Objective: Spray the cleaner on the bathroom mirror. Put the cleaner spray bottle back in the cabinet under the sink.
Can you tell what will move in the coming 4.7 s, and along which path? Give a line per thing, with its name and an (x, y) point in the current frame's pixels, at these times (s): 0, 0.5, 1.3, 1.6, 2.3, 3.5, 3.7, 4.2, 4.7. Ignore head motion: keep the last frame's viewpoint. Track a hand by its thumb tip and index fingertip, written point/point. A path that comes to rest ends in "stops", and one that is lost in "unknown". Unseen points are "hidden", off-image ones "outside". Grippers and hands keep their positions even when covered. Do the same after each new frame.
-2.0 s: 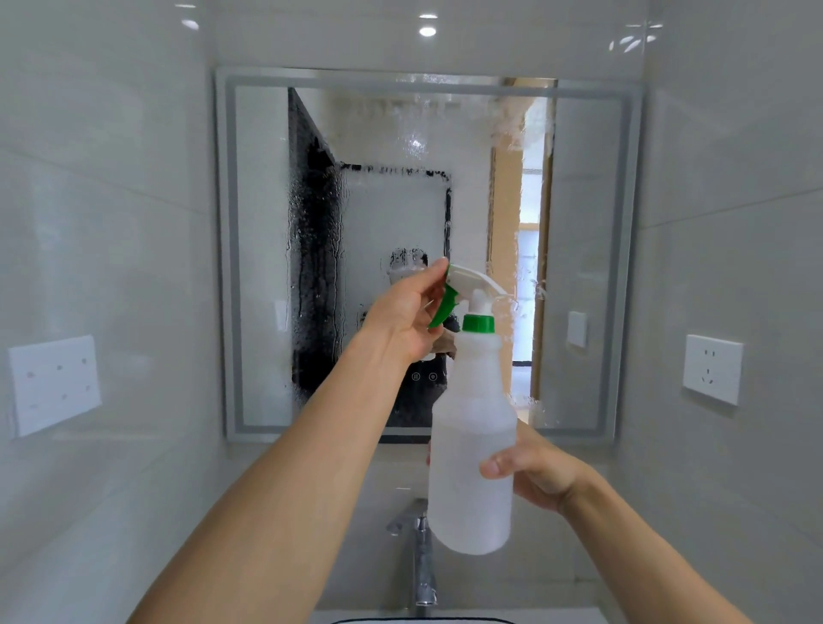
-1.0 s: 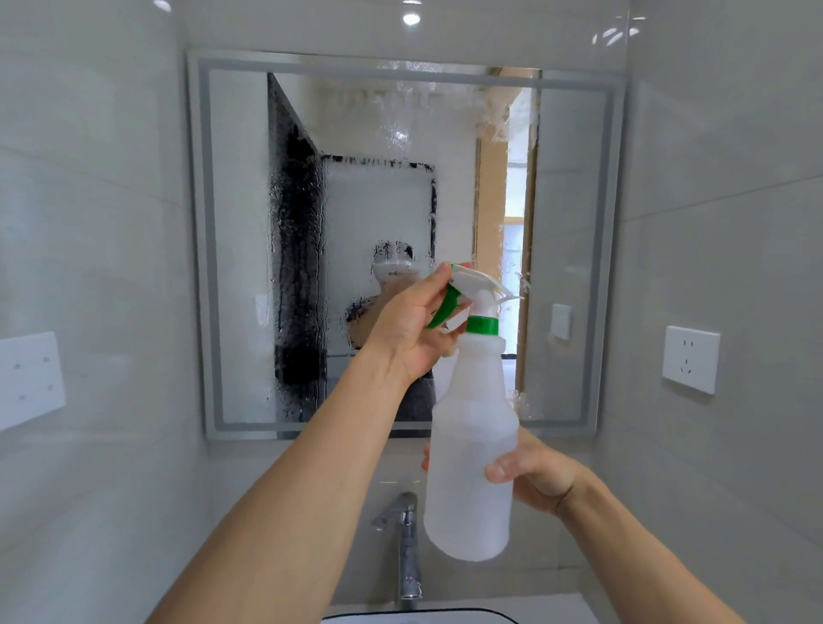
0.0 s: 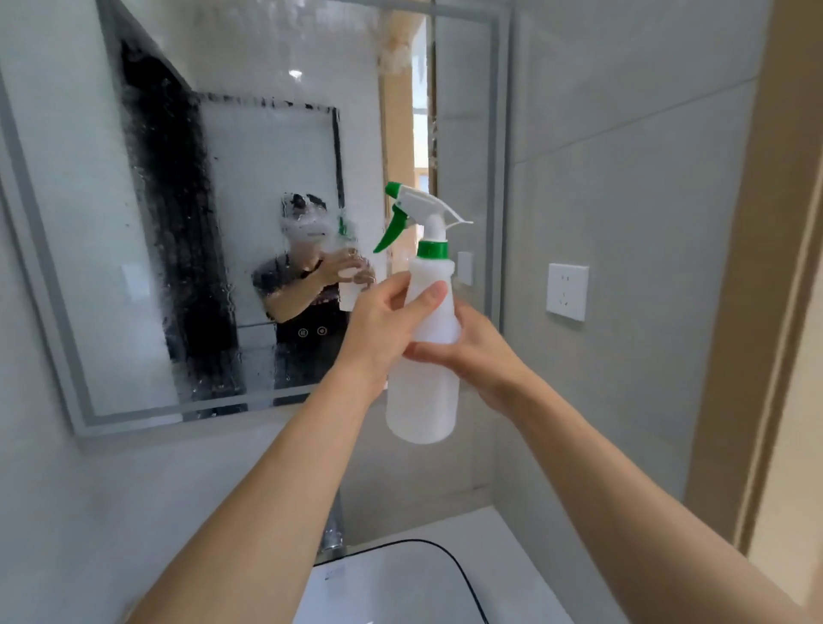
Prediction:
white spray bottle with green trigger: (426, 332) (500, 466) outside outside outside outside outside outside outside
left hand: (440, 284)/(440, 280) (530, 461)/(534, 424) outside outside outside outside outside outside outside
right hand: (398, 348)/(412, 309) (465, 494)/(495, 432) outside outside outside outside outside outside outside

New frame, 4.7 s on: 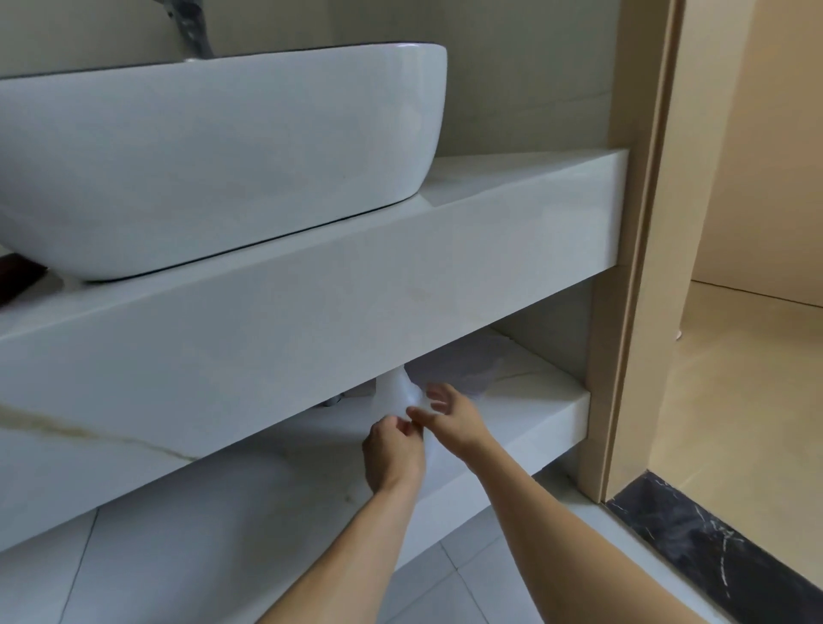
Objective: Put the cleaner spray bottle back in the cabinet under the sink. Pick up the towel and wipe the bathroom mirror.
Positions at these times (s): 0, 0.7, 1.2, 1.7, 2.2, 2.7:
brown towel: (18, 275) (18, 275) (18, 275) (18, 275) outside (3, 407)
left hand: (408, 417)/(413, 437) (644, 30)/(678, 23) outside outside outside outside
right hand: (407, 409)/(426, 388) outside/(631, 26) outside outside outside outside/(46, 256)

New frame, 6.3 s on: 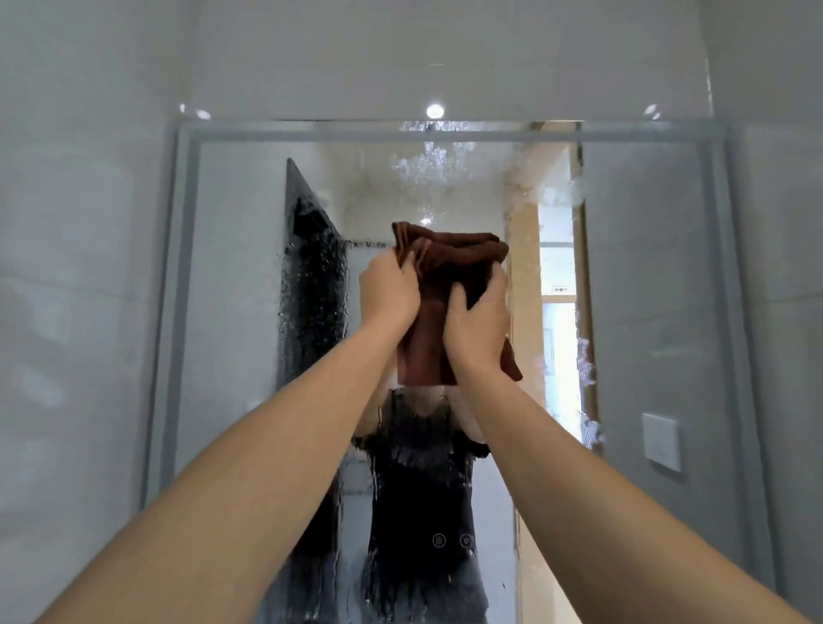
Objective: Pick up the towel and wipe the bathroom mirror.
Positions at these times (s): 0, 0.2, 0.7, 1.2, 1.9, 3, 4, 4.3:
brown towel: (446, 304) (394, 308) (401, 313) (384, 302) (268, 265) (350, 198) (379, 184) (230, 196)
left hand: (412, 253)/(412, 273) (372, 245)/(344, 252) (411, 331)/(409, 333) (407, 283)/(396, 259) (308, 239)/(278, 207) (382, 172)/(368, 143) (413, 158)/(409, 130) (257, 165)/(243, 133)
right hand: (464, 285)/(489, 258) (405, 328)/(416, 278) (416, 282)/(417, 273) (459, 282)/(435, 259) (454, 279)/(449, 240) (473, 208)/(469, 166) (441, 201)/(442, 164) (371, 215)/(371, 174)

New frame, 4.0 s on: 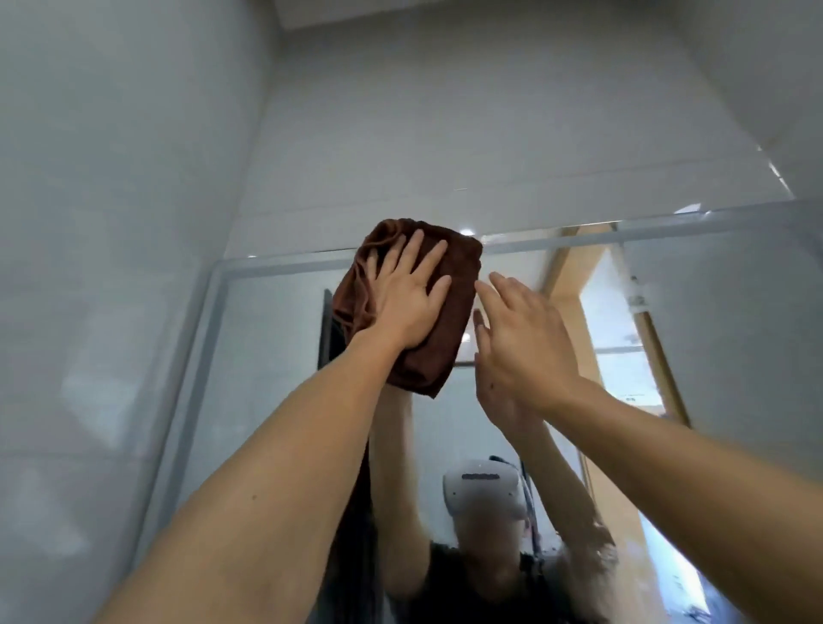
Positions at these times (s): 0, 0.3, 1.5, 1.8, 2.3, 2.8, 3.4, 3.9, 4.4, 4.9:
brown towel: (409, 305) (248, 331) (373, 462) (206, 508) (391, 511) (246, 588) (508, 559) (639, 505) (627, 338) (613, 293)
left hand: (445, 275)/(439, 248) (278, 297)/(268, 268) (428, 464)/(437, 409) (242, 471)/(218, 435) (383, 467)/(393, 411) (183, 470)/(213, 459) (356, 486)/(361, 480) (377, 457)/(373, 423) (500, 383)/(495, 346) (524, 343)/(514, 309)
right hand: (483, 318)/(479, 278) (399, 341)/(398, 295) (443, 372)/(444, 338) (480, 401)/(474, 357) (411, 504)/(409, 459) (143, 614)/(178, 526) (442, 555)/(453, 474) (570, 475)/(605, 426) (571, 334)/(586, 284) (549, 292)/(557, 246)

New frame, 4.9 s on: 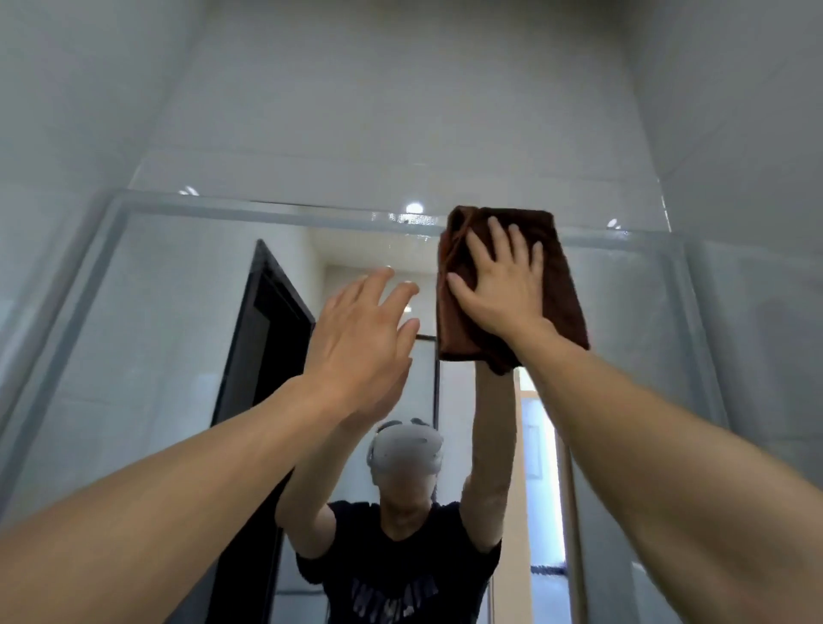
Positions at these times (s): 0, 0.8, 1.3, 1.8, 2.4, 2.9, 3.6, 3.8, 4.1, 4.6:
brown towel: (508, 287) (668, 319) (508, 465) (701, 588) outside outside outside outside outside outside
left hand: (410, 320)/(410, 288) (513, 340)/(507, 300) (448, 369)/(435, 334) (460, 445)/(459, 394) (544, 590)/(536, 531) outside/(538, 570) (523, 578)/(517, 516) outside/(531, 564) outside outside
right hand: (453, 277)/(471, 235) (619, 298)/(634, 265) (452, 456)/(468, 394) (640, 547)/(674, 510) outside/(577, 576) outside outside/(664, 580) outside outside outside

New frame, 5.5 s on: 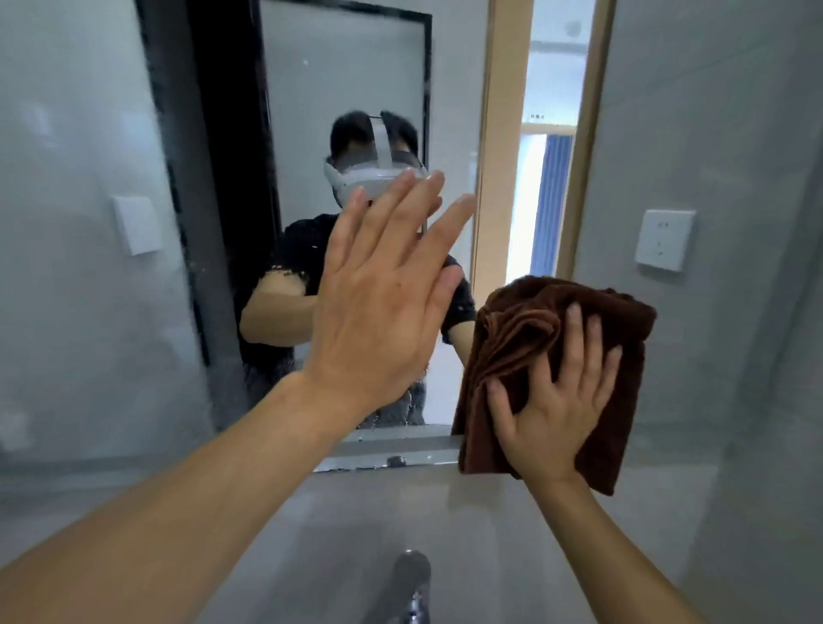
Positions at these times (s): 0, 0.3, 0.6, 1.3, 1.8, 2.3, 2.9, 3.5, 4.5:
brown towel: (553, 380) (392, 378) (238, 396) (182, 409) (420, 361) (95, 353) (424, 405) (39, 496) outside
left hand: (444, 255)/(456, 194) (189, 283)/(193, 232) (16, 300)/(21, 256) (213, 367)/(190, 324) (481, 339)/(476, 281) (113, 305)/(38, 272) (490, 403)/(471, 336) (87, 460)/(45, 414) outside
right hand: (497, 365)/(539, 316) (326, 368)/(353, 324) (169, 402)/(167, 342) (254, 378)/(209, 290) (474, 259)/(453, 159) (550, 210)/(576, 100) (475, 246)/(467, 131) (316, 284)/(292, 202) outside

